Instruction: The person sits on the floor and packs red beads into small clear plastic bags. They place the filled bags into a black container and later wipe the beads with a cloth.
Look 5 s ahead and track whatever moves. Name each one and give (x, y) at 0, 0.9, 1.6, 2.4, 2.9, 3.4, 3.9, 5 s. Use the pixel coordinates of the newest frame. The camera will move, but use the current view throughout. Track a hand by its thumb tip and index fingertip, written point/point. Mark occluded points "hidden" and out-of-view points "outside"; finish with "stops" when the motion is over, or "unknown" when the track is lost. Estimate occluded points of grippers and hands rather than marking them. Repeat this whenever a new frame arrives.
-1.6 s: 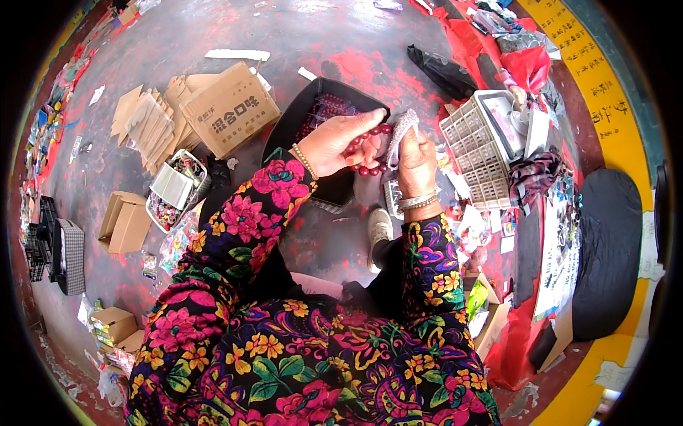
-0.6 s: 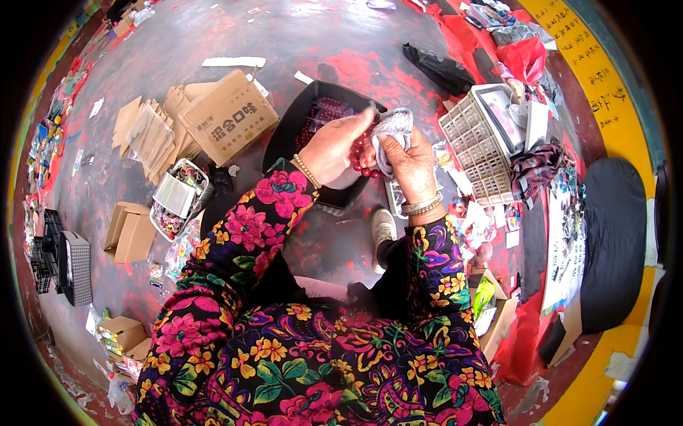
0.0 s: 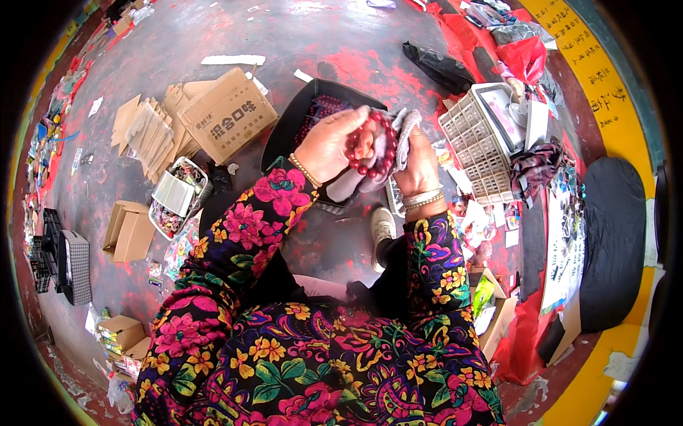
red bead bracelets: (374, 144) (364, 132) (371, 159) (371, 152) (369, 131) (378, 139) (361, 153) (369, 156)
gray-lilac cloth: (390, 154) (388, 154) (398, 144) (398, 143) (395, 152) (396, 153) (394, 136) (402, 142)
left hand: (360, 108)/(371, 126) (347, 101)/(361, 114) (369, 121)/(378, 142) (370, 115)/(377, 141) (344, 100)/(360, 119) (359, 111)/(374, 131) (364, 117)/(372, 140) (368, 125)/(378, 148)
right hand: (415, 117)/(393, 116) (420, 119)/(396, 114) (404, 122)/(388, 129) (401, 122)/(382, 133) (421, 120)/(398, 117) (412, 120)/(394, 124) (398, 128)/(385, 120) (396, 137)/(392, 121)

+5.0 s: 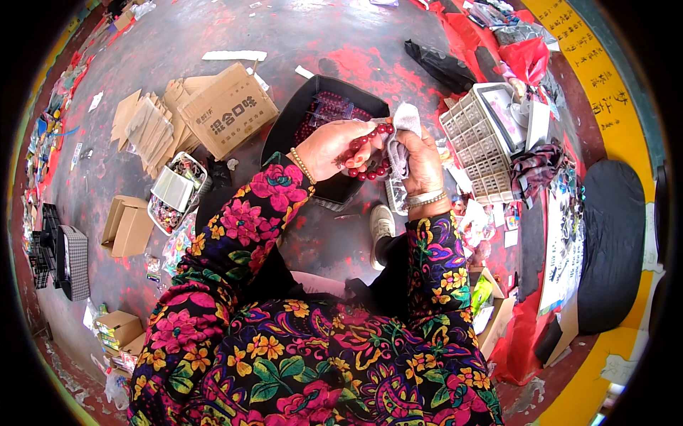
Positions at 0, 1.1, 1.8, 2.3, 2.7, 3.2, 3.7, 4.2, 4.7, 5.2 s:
red bead bracelets: (368, 152) (363, 166) (364, 138) (365, 163) (363, 143) (365, 160) (366, 152) (366, 165) (365, 152) (366, 162)
gray-lilac cloth: (401, 140) (394, 141) (394, 148) (399, 145) (393, 145) (398, 145) (403, 150) (401, 147) (398, 153) (405, 147)
left hand: (368, 122)/(377, 145) (379, 138)/(378, 155) (355, 107)/(367, 121) (376, 132)/(379, 155) (359, 114)/(375, 129) (372, 131)/(381, 152) (365, 121)/(377, 138) (377, 134)/(383, 156) (367, 122)/(383, 142) (371, 130)/(379, 148)

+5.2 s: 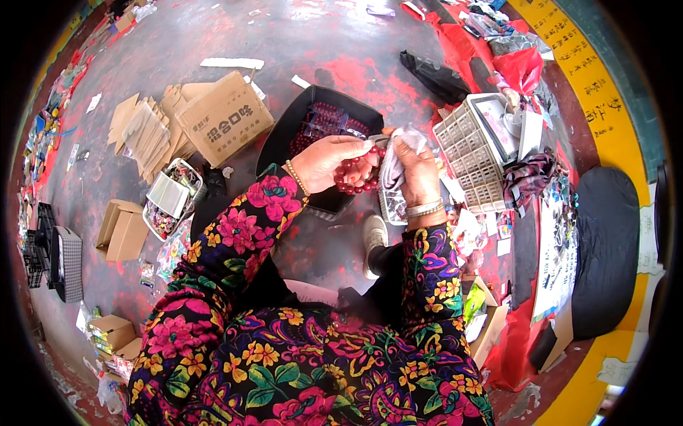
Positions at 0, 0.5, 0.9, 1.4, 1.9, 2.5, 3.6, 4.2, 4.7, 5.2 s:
red bead bracelets: (359, 173) (356, 172) (358, 173) (358, 160) (357, 175) (354, 155) (317, 117) (302, 114) (314, 122) (318, 126)
gray-lilac cloth: (397, 158) (390, 169) (390, 162) (389, 161) (391, 161) (382, 150) (354, 188) (328, 181) (323, 221) (321, 215)
left hand: (364, 141)/(372, 159) (365, 140)/(370, 163) (367, 145)/(369, 167) (355, 130)/(370, 153) (369, 159)/(376, 170) (352, 129)/(368, 141) (310, 91)/(317, 101) (300, 86)/(307, 99) (311, 90)/(317, 103) (316, 91)/(327, 113)
right hand: (395, 141)/(388, 134) (384, 153)/(382, 140) (392, 145)/(385, 138) (388, 150)/(389, 129) (391, 143)/(389, 133) (398, 145)/(394, 117) (352, 167)/(348, 159) (352, 180)/(344, 173) (334, 224)/(329, 219) (349, 167)/(344, 162)

